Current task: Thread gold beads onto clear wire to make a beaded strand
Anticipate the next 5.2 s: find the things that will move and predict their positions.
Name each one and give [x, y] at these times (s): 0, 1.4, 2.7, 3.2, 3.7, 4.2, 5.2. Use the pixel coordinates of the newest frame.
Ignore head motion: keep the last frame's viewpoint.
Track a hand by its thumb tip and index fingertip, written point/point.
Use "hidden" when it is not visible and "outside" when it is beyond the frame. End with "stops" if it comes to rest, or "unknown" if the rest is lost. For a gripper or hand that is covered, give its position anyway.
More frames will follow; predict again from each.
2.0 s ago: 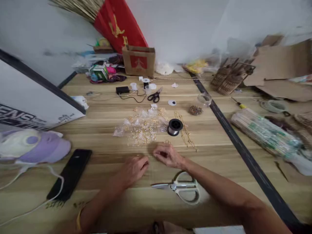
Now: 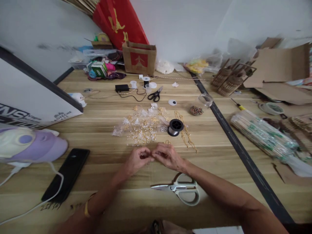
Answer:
left hand: [154, 160]/[152, 157] [143, 146]/[141, 151] [150, 154]/[149, 156] [149, 158]/[148, 159] stops
right hand: [154, 155]/[153, 157] [162, 153]/[162, 153] [162, 154]/[163, 155] [167, 148]/[169, 150] [174, 149]/[176, 152] [168, 157]/[166, 154] [151, 157]/[150, 157]

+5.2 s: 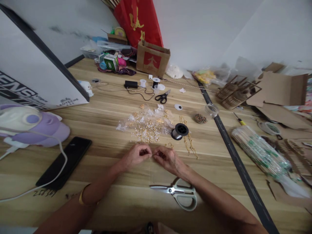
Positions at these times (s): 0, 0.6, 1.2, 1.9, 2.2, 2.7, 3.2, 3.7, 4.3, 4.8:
left hand: [152, 156]/[151, 158] [151, 156]/[151, 158] [145, 157]/[147, 158] [140, 159]/[139, 162] [138, 161]/[137, 164] [136, 161]/[136, 164] [138, 158]/[138, 161] [149, 158]/[149, 159] stops

